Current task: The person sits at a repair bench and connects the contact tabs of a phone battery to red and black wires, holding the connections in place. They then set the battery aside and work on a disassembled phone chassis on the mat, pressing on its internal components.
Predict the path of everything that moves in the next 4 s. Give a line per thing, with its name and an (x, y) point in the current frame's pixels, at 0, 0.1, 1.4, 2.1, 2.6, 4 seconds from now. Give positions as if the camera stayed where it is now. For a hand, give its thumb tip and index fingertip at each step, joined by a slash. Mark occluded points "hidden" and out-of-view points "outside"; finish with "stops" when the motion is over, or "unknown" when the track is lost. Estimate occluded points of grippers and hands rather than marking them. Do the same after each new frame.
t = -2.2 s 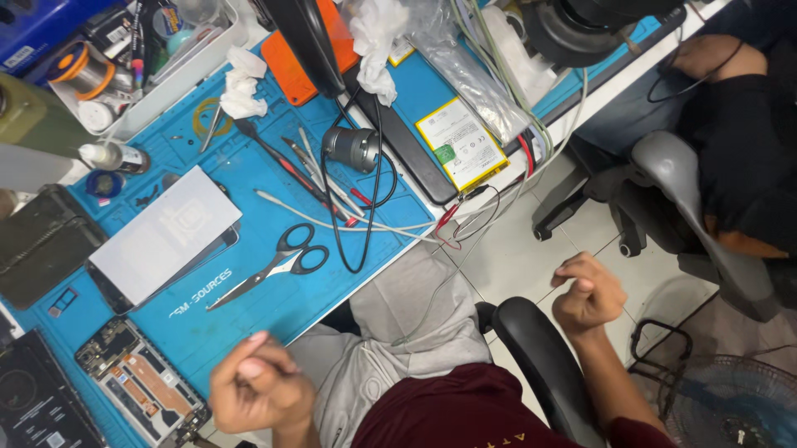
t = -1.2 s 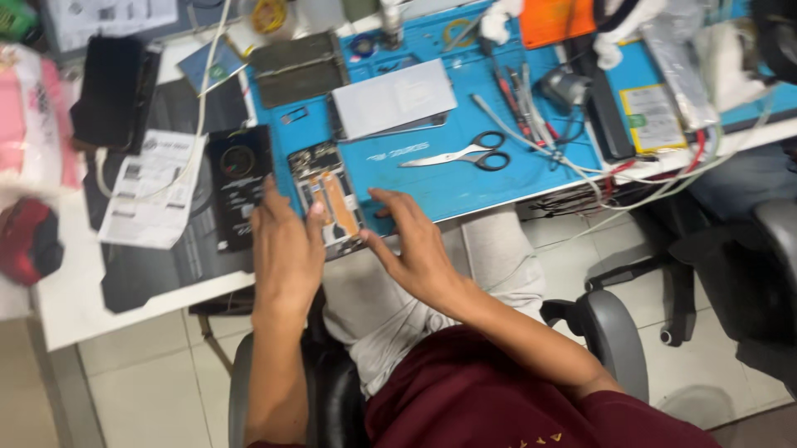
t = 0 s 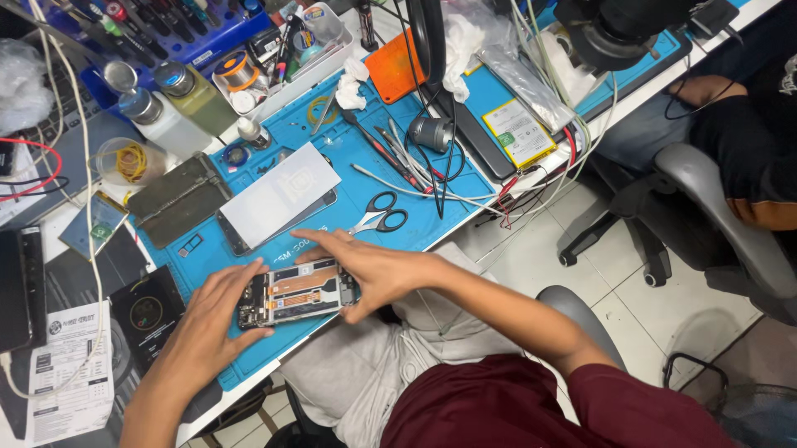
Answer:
disassembled phone chassis: (299, 292) (304, 295) (321, 279) (341, 271) (349, 258) (340, 271)
black-handled scissors: (365, 221) (365, 221) (328, 139) (166, 207) (190, 198) (190, 198)
left hand: (273, 339)/(258, 253) (279, 341)/(259, 255) (312, 323)/(274, 261) (333, 310)/(300, 251) (326, 312)/(308, 266) (341, 328)/(329, 283)
right hand: (346, 320)/(291, 232) (357, 318)/(289, 242) (339, 147)/(331, 134) (167, 200)/(150, 195) (288, 318)/(256, 289) (390, 290)/(375, 225)

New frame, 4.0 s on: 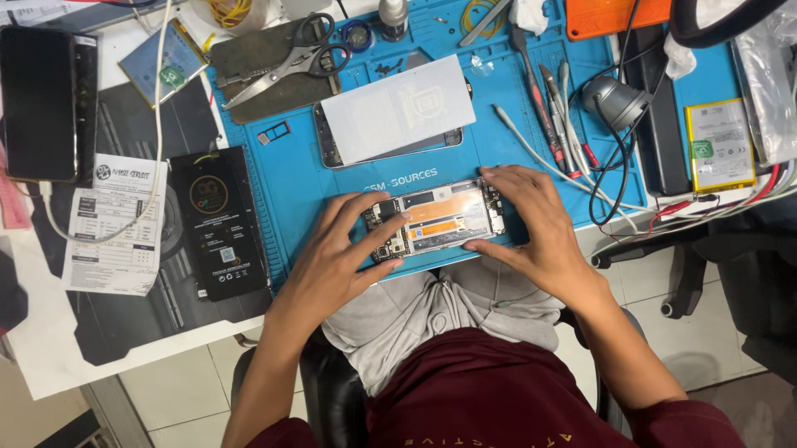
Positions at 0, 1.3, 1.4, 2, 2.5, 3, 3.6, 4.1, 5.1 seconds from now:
disassembled phone chassis: (435, 218) (408, 220) (408, 220) (403, 220) (402, 222) (402, 222) (404, 221) (408, 222) (421, 217)
left hand: (399, 268)/(405, 219) (376, 263)/(379, 214) (376, 264)/(378, 213) (371, 264)/(372, 214) (371, 264)/(371, 214) (371, 264)/(371, 214) (373, 264)/(373, 214) (376, 265)/(376, 217) (388, 259)/(377, 192)
right hand: (467, 250)/(486, 177) (663, 204)/(684, 199) (662, 205)/(683, 200) (661, 203)/(677, 200) (662, 205)/(679, 202) (662, 203)/(679, 201) (660, 207)/(677, 201) (662, 206)/(678, 201) (668, 273)/(683, 275)

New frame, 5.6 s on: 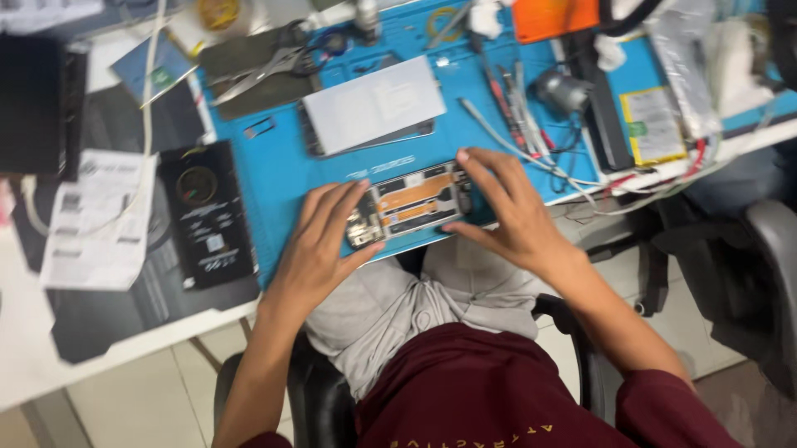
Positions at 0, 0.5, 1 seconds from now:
disassembled phone chassis: (408, 203) (404, 210) (398, 216)
left hand: (380, 251)/(362, 181) (381, 258)/(380, 214) (377, 267)/(349, 180)
right hand: (449, 232)/(460, 157) (446, 238)/(435, 152) (417, 239)/(386, 219)

